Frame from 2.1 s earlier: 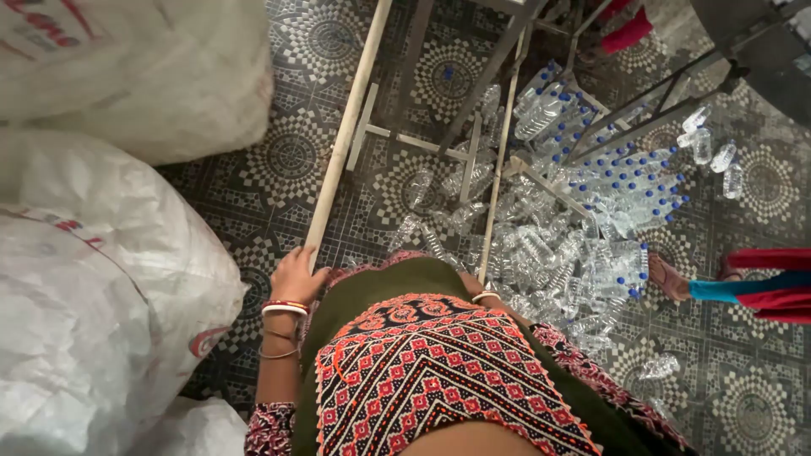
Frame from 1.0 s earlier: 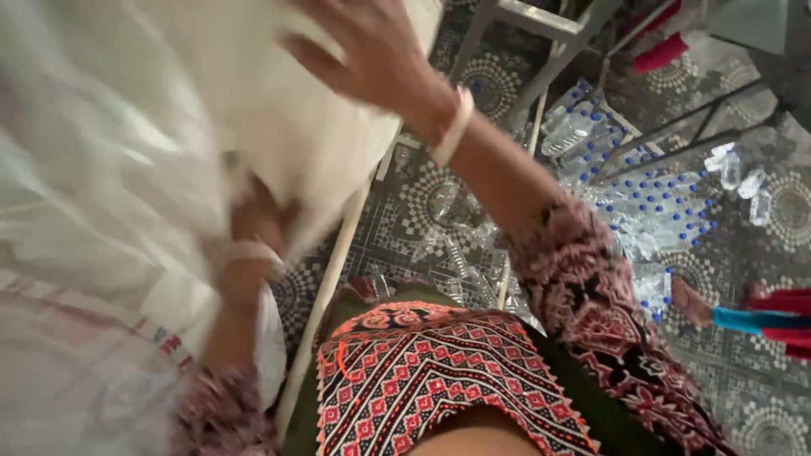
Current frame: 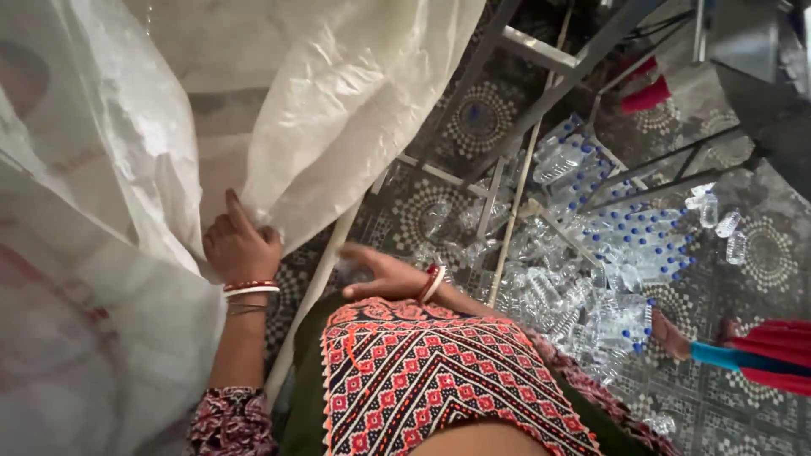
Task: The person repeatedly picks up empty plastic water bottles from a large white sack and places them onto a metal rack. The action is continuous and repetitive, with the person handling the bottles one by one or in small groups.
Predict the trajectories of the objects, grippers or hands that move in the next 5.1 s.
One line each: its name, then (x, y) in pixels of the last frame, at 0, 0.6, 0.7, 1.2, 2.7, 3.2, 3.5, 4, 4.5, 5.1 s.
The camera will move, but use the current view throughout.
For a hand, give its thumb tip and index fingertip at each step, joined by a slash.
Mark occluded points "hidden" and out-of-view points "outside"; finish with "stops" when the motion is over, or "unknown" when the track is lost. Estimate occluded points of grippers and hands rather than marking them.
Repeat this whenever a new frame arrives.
large white sack of bottles: (241, 101) (269, 104) (266, 102) (274, 119) (240, 167) (242, 157) stops
bunch of clear empty bottles: hidden hidden hidden hidden hidden hidden hidden (303, 134) (457, 182) (547, 140)
left hand: (266, 228)/(228, 188) (298, 247)/(270, 228) (309, 243)/(285, 230) (325, 239)/(271, 188) unknown
right hand: (350, 286)/(346, 234) (292, 203)/(290, 159) (298, 184)/(290, 140) (283, 176)/(277, 167) (364, 234)/(366, 223) (370, 141)/(371, 129) (343, 79)/(362, 48) (351, 114)/(335, 116) (482, 215)/(473, 146) (562, 190)/(617, 119)

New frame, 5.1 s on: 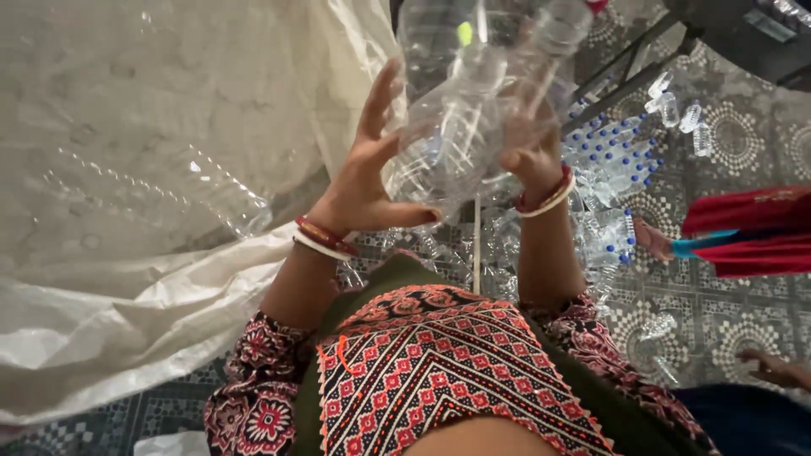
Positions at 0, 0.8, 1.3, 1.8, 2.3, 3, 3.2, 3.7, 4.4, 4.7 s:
bunch of clear empty bottles: (475, 108) (587, 107) (582, 70) hidden hidden hidden hidden hidden hidden hidden
bunch of clear empty bottles: hidden hidden hidden hidden (155, 156) (269, 90) (299, 102) (283, 123) (546, 120) (532, 101)
left hand: (435, 220)/(439, 125) (542, 204)/(567, 119) (515, 128)/(494, 37) (217, 186)/(129, 170) (204, 188)/(142, 165) (241, 95)/(241, 76) (277, 147)/(276, 117) (290, 196)/(265, 143) (500, 199)/(525, 119) (493, 196)/(523, 111)
right hand: (506, 154)/(545, 62) (582, 164)/(651, 125) (507, 139)/(594, 91) (380, 53)/(396, 30) (282, 208)/(277, 137) (389, 81)/(397, 64) (358, 43)/(350, 41) (377, 47)/(368, 33) (598, 93)/(599, 73) (599, 49)/(602, 24)

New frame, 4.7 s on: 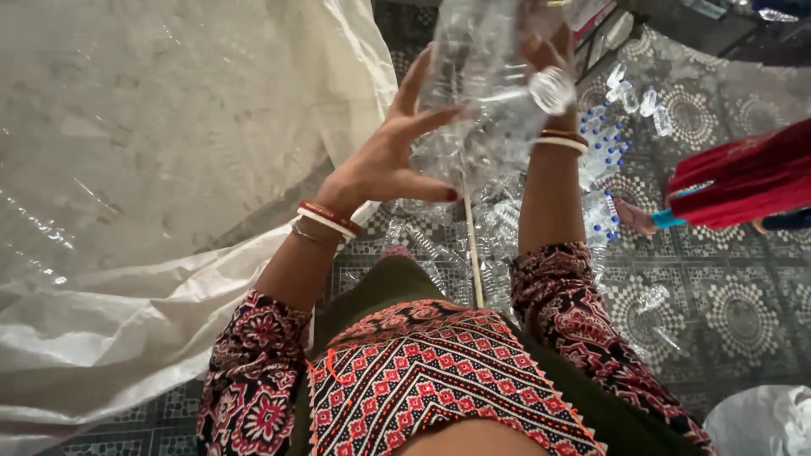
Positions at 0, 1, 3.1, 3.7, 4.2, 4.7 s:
bunch of clear empty bottles: (488, 95) (490, 19) hidden hidden hidden hidden
clear empty bottle: hidden hidden (385, 182) (427, 46) hidden hidden
clear empty bottle: hidden hidden (282, 144) (302, 124) (458, 85) hidden
left hand: (457, 198)/(474, 108) (398, 96)/(370, 27) (244, 186)/(336, 142) (318, 177)/(326, 121) (271, 182)/(330, 212) (10, 220)/outside
right hand: (550, 32)/(550, 7) (468, 31)/outside (373, 175)/(367, 127) (432, 35)/outside (423, 130)/(462, 46) unknown

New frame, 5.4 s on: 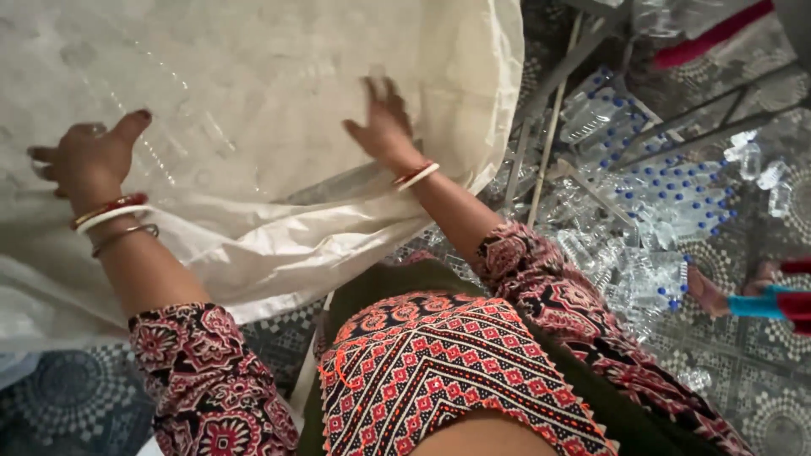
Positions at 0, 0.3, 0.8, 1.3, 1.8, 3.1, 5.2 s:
large white sack of bottles: (241, 152) (241, 152) (241, 152) (241, 152) (241, 152) (241, 152) (266, 145)
bunch of clear empty bottles: (133, 114) (123, 132) (292, 80) (469, 116) (667, 174) (571, 59) hidden
left hand: (147, 120)/(97, 129) (143, 149)/(131, 138) (286, 75)/(287, 56) (418, 197)/(414, 118) (598, 258)/(629, 167) (612, 121)/(608, 28) (85, 250)/(61, 291)
right hand: (340, 130)/(355, 89) (349, 144)/(384, 86) (382, 140)/(422, 97) (494, 130)/(576, 86) (683, 136)/(740, 112) (601, 75)/(700, 16) (501, 104)/(499, 95)

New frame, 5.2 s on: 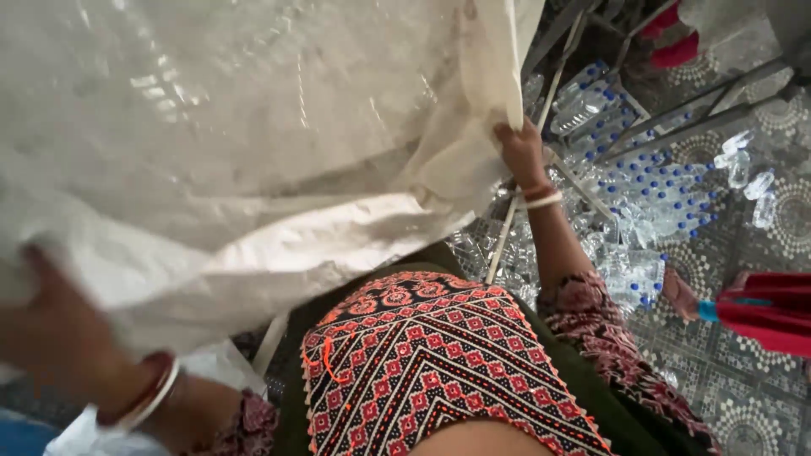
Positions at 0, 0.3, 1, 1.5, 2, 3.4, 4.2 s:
clear empty bottle: hidden hidden (398, 73) (409, 89) (616, 97) hidden hidden
clear empty bottle: hidden hidden (306, 59) (311, 55) (429, 90) (555, 116) hidden
left hand: (42, 252)/(13, 290) (243, 127)/(181, 54) (327, 58)/(320, 65) (337, 110)/(310, 86) (450, 164)/(435, 79) (544, 188)/(552, 103) (326, 101)/(269, 44)
right hand: (501, 125)/(500, 115) (464, 95)/(468, 76) (409, 104)/(419, 40) (389, 128)/(425, 72) (566, 115)/(663, 108) (620, 88)/(666, 55) (609, 17)/(685, 5)

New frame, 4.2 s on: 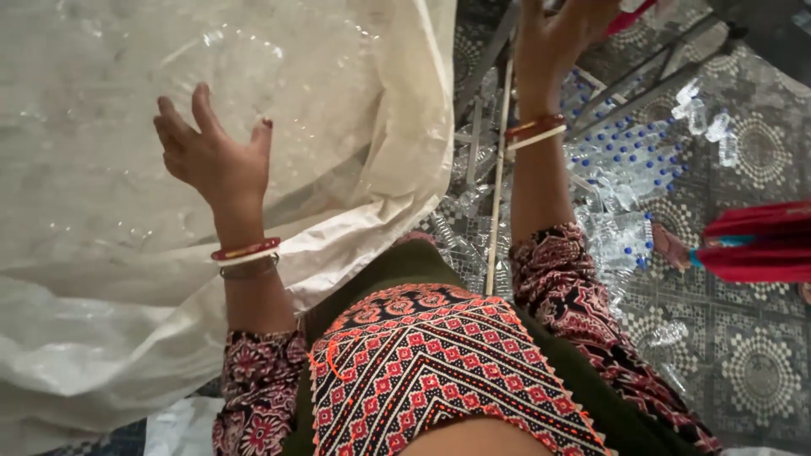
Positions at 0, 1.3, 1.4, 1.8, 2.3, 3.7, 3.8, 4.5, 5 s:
clear empty bottle: (228, 76) (481, 69) (495, 71) (609, 60) hidden hidden hidden hidden hidden
clear empty bottle: hidden hidden hidden hidden hidden (645, 71) (635, 56) hidden hidden
clear empty bottle: hidden hidden hidden hidden hidden (500, 117) (493, 109) (659, 64) hidden
left hand: (268, 126)/(195, 82) (481, 146)/(429, 50) (496, 138)/(449, 42) (436, 109)/(410, 39) (271, 132)/(196, 117) (466, 234)/(492, 137) (470, 223)/(484, 131) (385, 138)/(337, 63) (275, 142)/(195, 108)

